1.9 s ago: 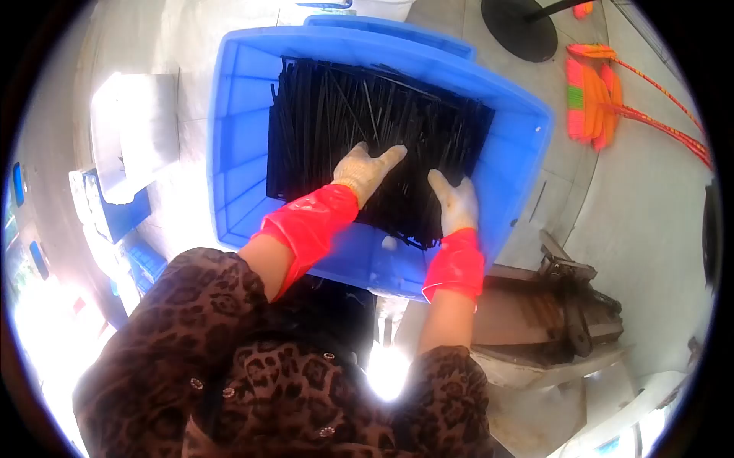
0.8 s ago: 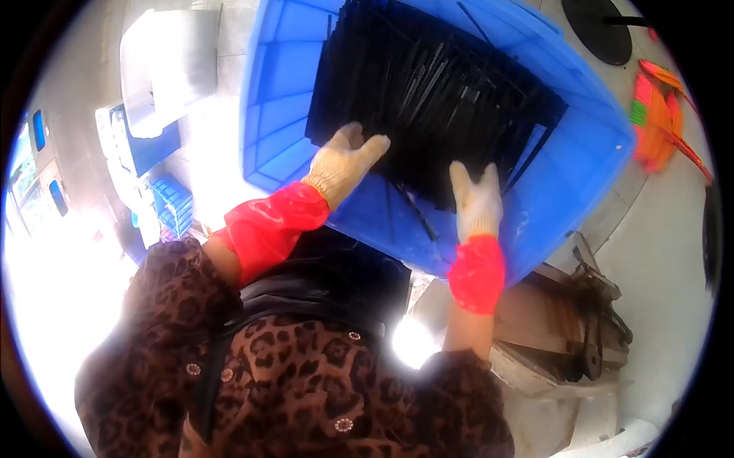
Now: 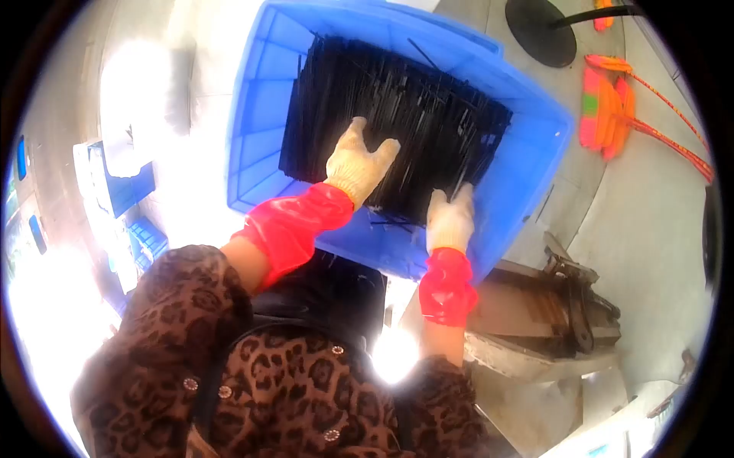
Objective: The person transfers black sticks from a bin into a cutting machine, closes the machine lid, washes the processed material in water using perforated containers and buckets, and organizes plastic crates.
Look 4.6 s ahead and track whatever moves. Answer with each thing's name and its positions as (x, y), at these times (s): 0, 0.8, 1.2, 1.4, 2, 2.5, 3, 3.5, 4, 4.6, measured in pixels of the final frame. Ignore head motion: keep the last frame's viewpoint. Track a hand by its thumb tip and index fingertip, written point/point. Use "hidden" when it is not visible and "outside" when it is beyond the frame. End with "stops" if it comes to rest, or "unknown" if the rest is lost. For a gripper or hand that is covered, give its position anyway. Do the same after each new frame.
bundle of black sticks: (422, 149) (381, 153) (400, 152) (394, 182) (405, 168) (392, 173) (329, 274) (394, 455) outside outside
left hand: (396, 157)/(366, 137) (379, 158)/(369, 152) (400, 151)/(400, 151) (392, 186)/(389, 170) (401, 180)/(401, 167) (380, 192)/(381, 177) (306, 319)/(335, 252) outside/(376, 450) outside outside
right hand: (444, 196)/(464, 194) (400, 166)/(400, 151) (412, 164)/(414, 151) (408, 195)/(414, 175) (412, 180)/(423, 167) (396, 198)/(408, 178) (320, 347)/(371, 288) (356, 457)/(397, 431) outside/(378, 457) outside

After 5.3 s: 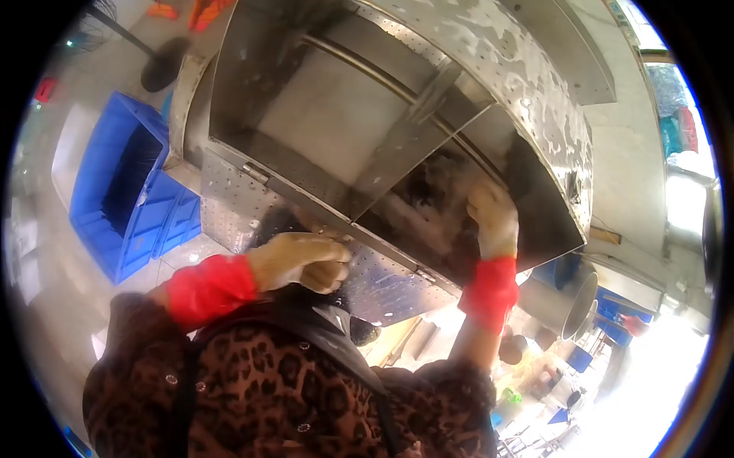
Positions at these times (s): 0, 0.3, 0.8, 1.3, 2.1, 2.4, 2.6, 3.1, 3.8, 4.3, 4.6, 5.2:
bundle of black sticks: hidden hidden (102, 188) (123, 190) (115, 196) (104, 191) (101, 188) (101, 192) (75, 191) (131, 178) (162, 180) (203, 99)
left hand: (341, 250)/(329, 268) (156, 210)/(172, 213) (89, 218)/(92, 229) (110, 204)/(112, 221) (108, 193)/(118, 194) (104, 191)/(113, 190) (97, 189)/(106, 187) (97, 193)/(107, 191) (64, 201)/(79, 183) (114, 200)/(142, 162) (148, 175)/(187, 151) (218, 129)/(241, 140)
right hand: (470, 200)/(474, 192) (379, 219)/(365, 214) (104, 178)/(117, 169) (132, 166)/(151, 151) (117, 192)/(126, 188) (105, 189)/(108, 184) (103, 191)/(106, 183) (102, 192)/(108, 189) (77, 206)/(86, 190) (144, 213)/(160, 198) (188, 211)/(193, 202) (298, 109)/(307, 101)

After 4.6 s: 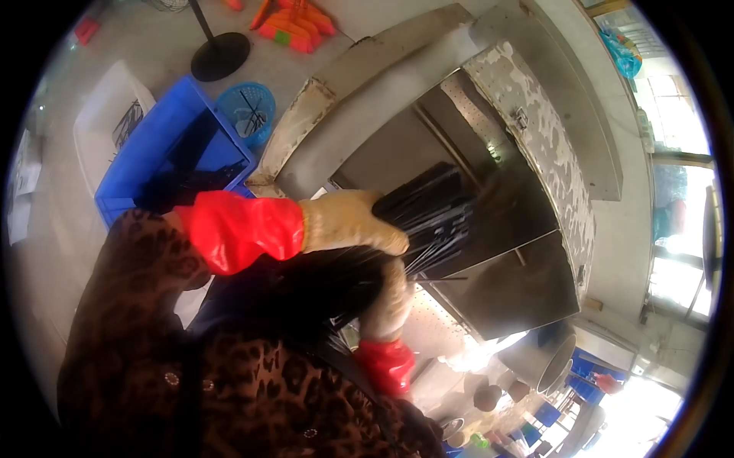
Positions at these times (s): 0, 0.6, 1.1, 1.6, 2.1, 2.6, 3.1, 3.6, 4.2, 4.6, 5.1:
bundle of black sticks: (378, 246) (387, 165) hidden hidden hidden hidden hidden hidden hidden hidden hidden
bundle of black sticks: hidden hidden (186, 197) (186, 197) (188, 209) (176, 198) (181, 200) (184, 200) (185, 195) (183, 195) (183, 178)
left hand: (404, 252)/(396, 223) (416, 208)/(419, 219) (134, 225)/(129, 229) (123, 230)/(116, 234) (189, 222)/(204, 237) (168, 210)/(166, 216) (156, 207)/(156, 220) (155, 209)/(154, 218) (156, 194)/(157, 207) (172, 185)/(177, 192) (180, 180)/(179, 185)
right hand: (390, 275)/(377, 263) (440, 192)/(443, 186) (310, 221)/(310, 215) (188, 202)/(198, 196) (229, 211)/(237, 198) (196, 158)/(186, 149) (198, 179)/(201, 160) (210, 171)/(223, 159) (190, 173)/(208, 164) (172, 193)/(180, 192) (177, 183)/(178, 175)

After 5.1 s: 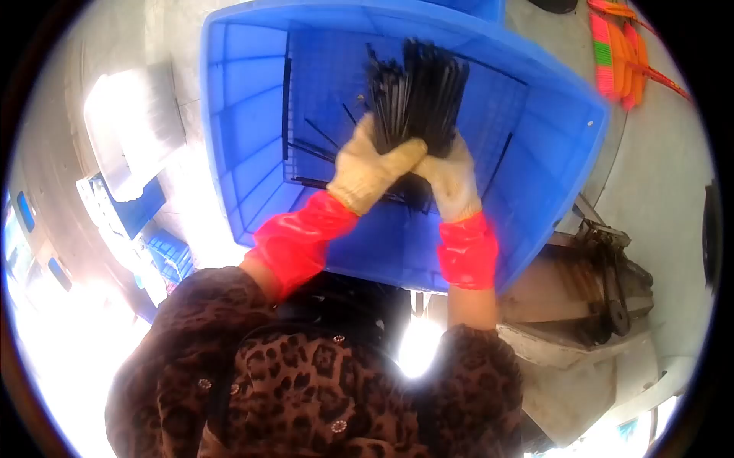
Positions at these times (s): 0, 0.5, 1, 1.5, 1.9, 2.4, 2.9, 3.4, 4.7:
bundle of black sticks: (413, 124) (413, 130) (417, 128) (416, 118) (396, 132) (399, 140) (463, 393) outside hidden
large blue plastic bin: (399, 137) (399, 137) (399, 137) (399, 137) (399, 137) (399, 137) (399, 137) (399, 137) (485, 269)
left hand: (417, 153)/(396, 130) (385, 149)/(365, 150) (339, 117)/(333, 123) (421, 109)/(400, 108) (407, 131)/(403, 120) (394, 176)/(397, 151) outside/(458, 437) outside/(497, 457) outside
right hand: (409, 161)/(418, 128) (434, 157)/(458, 144) (472, 153)/(503, 151) (429, 126)/(439, 124) (402, 145)/(401, 126) (383, 201)/(390, 164) outside/(438, 445) outside (401, 406)/(403, 391)

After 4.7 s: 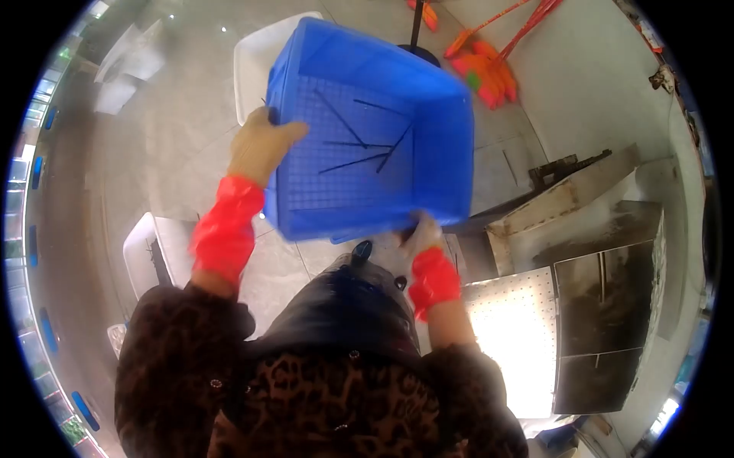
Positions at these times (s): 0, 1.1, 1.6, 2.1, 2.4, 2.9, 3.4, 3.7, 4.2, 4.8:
small handful of black sticks: (367, 143) (367, 143) (367, 143) (390, 148) (394, 156) (373, 140) (382, 122) (456, 237) (602, 328) hidden
large blue plastic bin: (369, 135) (332, 166) (348, 166) (362, 149) stops
left hand: (280, 133)/(261, 132) (231, 162)/(228, 160) (265, 173)/(259, 173) (369, 174)/(367, 175) (383, 174)/(379, 177) (387, 174)/(380, 181) (391, 156)/(393, 163) (446, 245)/(437, 250) (586, 309)/(589, 292) (400, 360)/(387, 343)
right hand: (397, 218)/(395, 218) (384, 233)/(374, 236) (357, 221)/(358, 233) (406, 189)/(418, 190) (409, 193)/(418, 194) (379, 178)/(381, 180) (384, 192)/(396, 188) (425, 298)/(438, 293) (458, 383)/(458, 381) (457, 404)/(457, 404)

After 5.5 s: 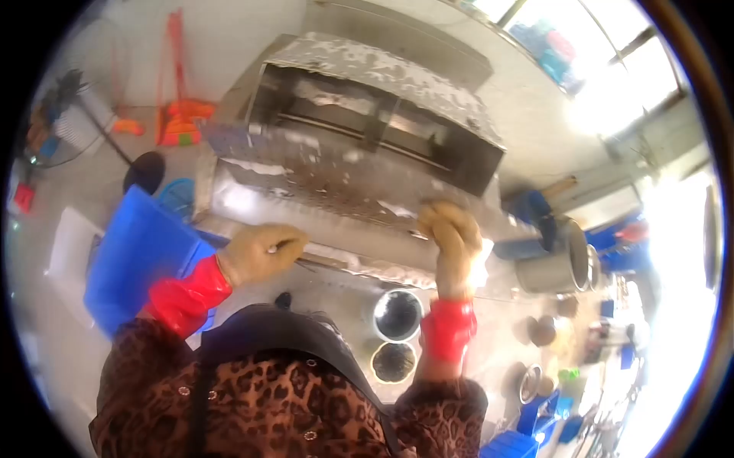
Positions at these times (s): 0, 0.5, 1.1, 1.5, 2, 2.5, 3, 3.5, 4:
perforated metal machine lid: (361, 189) (378, 166) (379, 140) stops
left hand: (298, 254)/(301, 245) (420, 123)/(412, 117) (416, 108)/(406, 110) (419, 109)/(411, 108) (408, 100)/(398, 99) (347, 67)/(334, 68) (344, 72)/(336, 73) (321, 49)/(319, 50) (364, 146)/(366, 136)
right hand: (442, 229)/(441, 216) (422, 169)/(425, 169) (462, 117)/(467, 123) (476, 135)/(478, 129) (439, 102)/(439, 97) (438, 103)/(437, 100) (440, 107)/(440, 104) (343, 174)/(348, 167) (383, 363)/(378, 363)

